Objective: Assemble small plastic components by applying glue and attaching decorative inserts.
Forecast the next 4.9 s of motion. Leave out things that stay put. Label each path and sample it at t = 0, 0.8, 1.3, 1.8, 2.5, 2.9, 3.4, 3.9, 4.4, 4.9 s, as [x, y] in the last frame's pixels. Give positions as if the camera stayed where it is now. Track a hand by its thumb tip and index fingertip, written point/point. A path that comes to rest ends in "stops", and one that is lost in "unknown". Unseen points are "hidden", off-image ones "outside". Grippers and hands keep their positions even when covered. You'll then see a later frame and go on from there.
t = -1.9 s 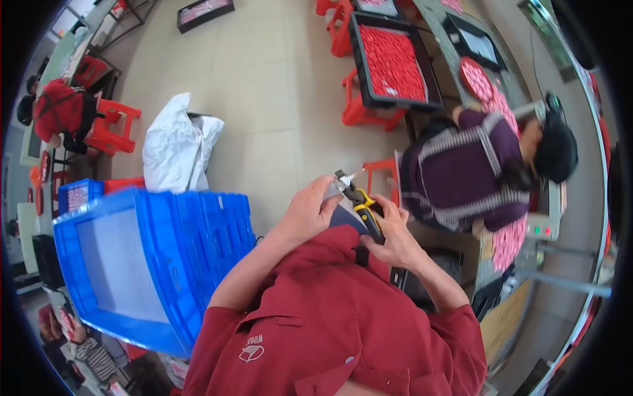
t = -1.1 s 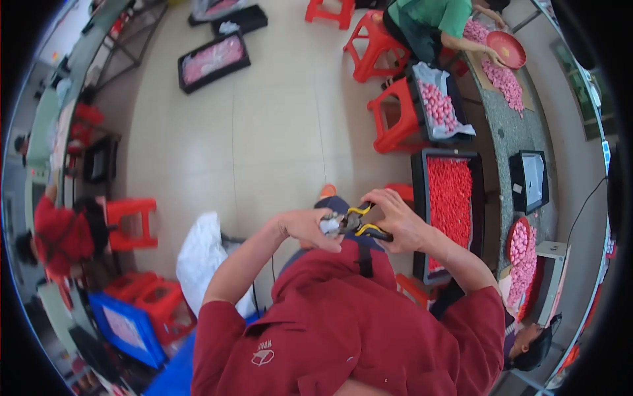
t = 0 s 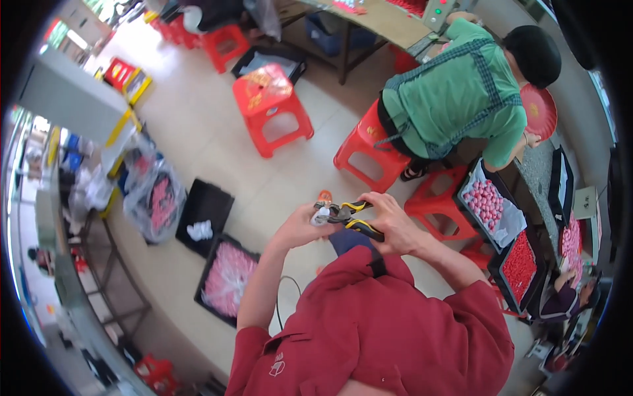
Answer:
yellow and black pliers: [351, 217] [331, 36] outside outside outside stops
small translucent glue bottle: [320, 215] [312, 34] outside outside outside outside outside outside outside outside
left hand: [338, 229]/[334, 225] [314, 36]/[316, 31] outside outside outside outside outside outside outside outside
right hand: [375, 237]/[360, 227] [341, 54]/[338, 45] outside outside outside outside outside outside outside outside

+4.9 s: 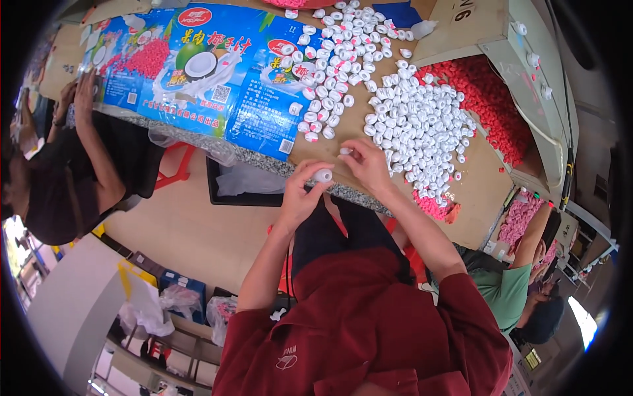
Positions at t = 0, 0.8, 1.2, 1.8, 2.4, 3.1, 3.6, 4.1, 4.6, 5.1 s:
small translucent glue bottle: [322, 176] [294, 160] [295, 156] [292, 174] [268, 191] [257, 162] [279, 149] [297, 132] [319, 122] [317, 122]
white glue bottle with pointed nozzle: [423, 30] [423, 30] [423, 30] [350, 47] [247, 94] [285, 112] [316, 121] [322, 126] [351, 118] [347, 120]
left hand: [329, 184]/[332, 168] [305, 166]/[301, 147] [304, 160]/[298, 143] [301, 177]/[293, 161] [280, 192]/[268, 178] [271, 165]/[250, 151] [292, 154]/[275, 139] [314, 139]/[294, 120] [333, 130]/[315, 110] [334, 131]/[315, 109]
right hand: [344, 158]/[346, 147] [324, 28]/[328, 32] [396, 35]/[418, 19] [402, 19]/[403, 16] [271, 91]/[242, 68] [284, 124]/[275, 100] [340, 128]/[303, 97] [376, 119]/[328, 95] [399, 118]/[360, 89] [402, 114]/[368, 86]

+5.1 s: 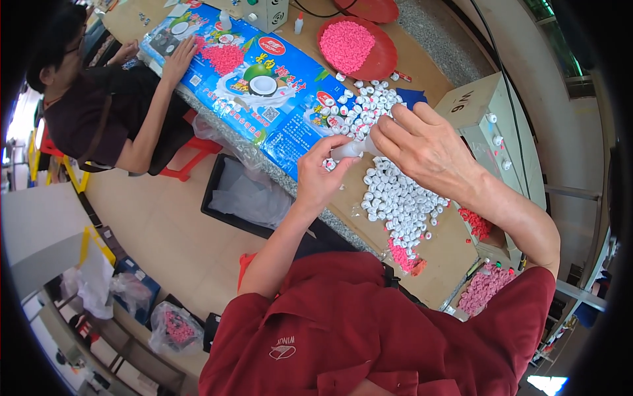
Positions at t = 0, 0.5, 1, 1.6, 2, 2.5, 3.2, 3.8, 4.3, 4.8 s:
small translucent glue bottle: [346, 150] [345, 148] [343, 145] [348, 141] [352, 138] [354, 136] [325, 151] [304, 162] [302, 158] [282, 163]
white glue bottle with pointed nozzle: [374, 145] [378, 141] [383, 137] [391, 138] [389, 133] [396, 136] [400, 91] [412, 69] stops

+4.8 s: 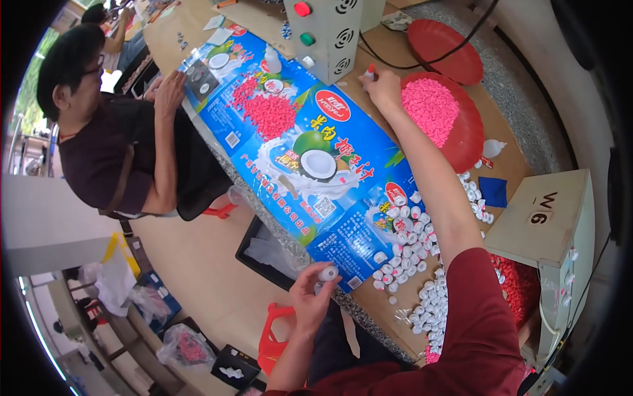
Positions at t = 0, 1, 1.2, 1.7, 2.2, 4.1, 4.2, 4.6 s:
yellow and black pliers: hidden hidden hidden hidden hidden [550, 369] [547, 376] [490, 391]
small translucent glue bottle: [327, 274] [348, 234] stops
white glue bottle with orange top: [368, 78] [376, 228] [362, 246] [354, 265] [347, 258] [460, 338] [459, 340] [450, 360]
orange pointed bottle cap: [372, 68] [402, 225] [386, 240] [368, 240] [384, 249] [492, 331] [491, 333] [483, 359]
left hand: [334, 277]/[325, 265] [355, 253]/[329, 219] [367, 262]/[349, 220] [346, 267]/[359, 252] [346, 268]/[336, 252] [459, 350]/[467, 330] [459, 353]/[467, 332] [444, 374]/[455, 351]
right hand: [360, 76]/[370, 75] [389, 231]/[387, 208] [374, 257]/[370, 232] [359, 239]/[360, 238] [353, 239]/[381, 254] [538, 369]/[545, 362] [530, 377]/[536, 369] outside/[461, 394]

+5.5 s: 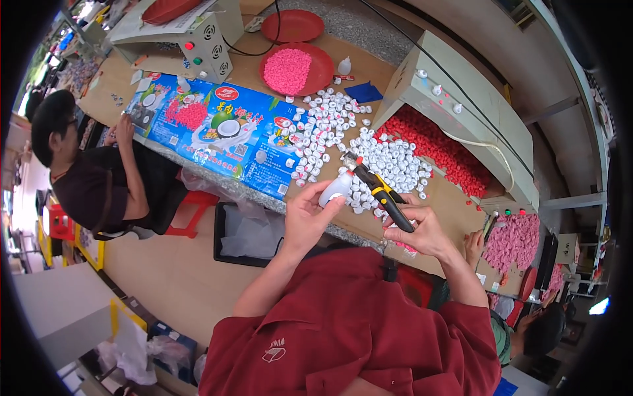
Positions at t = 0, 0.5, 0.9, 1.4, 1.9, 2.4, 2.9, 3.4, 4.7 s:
yellow and black pliers: [379, 190] [379, 196] [369, 183] [363, 193] [365, 179] [356, 181] [354, 176] [333, 146] [264, 108]
white glue bottle with orange top: [336, 189] [337, 206] [328, 184] [322, 195] [324, 176] [312, 177] [311, 184] [287, 187] [286, 174]
orange pointed bottle cap: [357, 163] [359, 172] [348, 158] [337, 173] [342, 152] [329, 154] [330, 152] hidden hidden
left hand: [340, 200]/[336, 180] [321, 203]/[347, 202] [327, 191]/[329, 172] [338, 201]/[338, 202] [336, 180]/[329, 166] [323, 178]/[318, 167] [319, 186]/[313, 182] [300, 193]/[300, 189] [284, 178]/[267, 157]
right hand: [385, 236]/[388, 225] [388, 242]/[389, 230] [376, 227]/[382, 219] [374, 228]/[381, 216] [371, 222]/[381, 216] [365, 221]/[376, 216] [367, 219]/[375, 216] [341, 177]/[349, 182] [291, 180]/[279, 167]

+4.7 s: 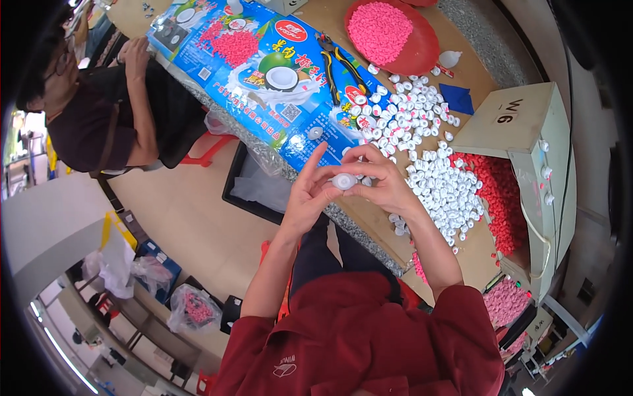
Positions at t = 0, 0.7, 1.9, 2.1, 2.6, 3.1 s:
white glue bottle with orange top: [344, 181] [331, 171] [252, 79] [260, 76] stops
left hand: [341, 189]/[325, 145] [331, 178]/[317, 140] [251, 90]/[234, 77] [252, 156]/[244, 143] [309, 276]/[312, 272] [330, 304]/[323, 304]
right hand: [347, 193]/[338, 171] [337, 179]/[326, 161] [372, 210]/[370, 198] [367, 260]/[365, 261] [359, 308]/[360, 305] [350, 318]/[350, 324]

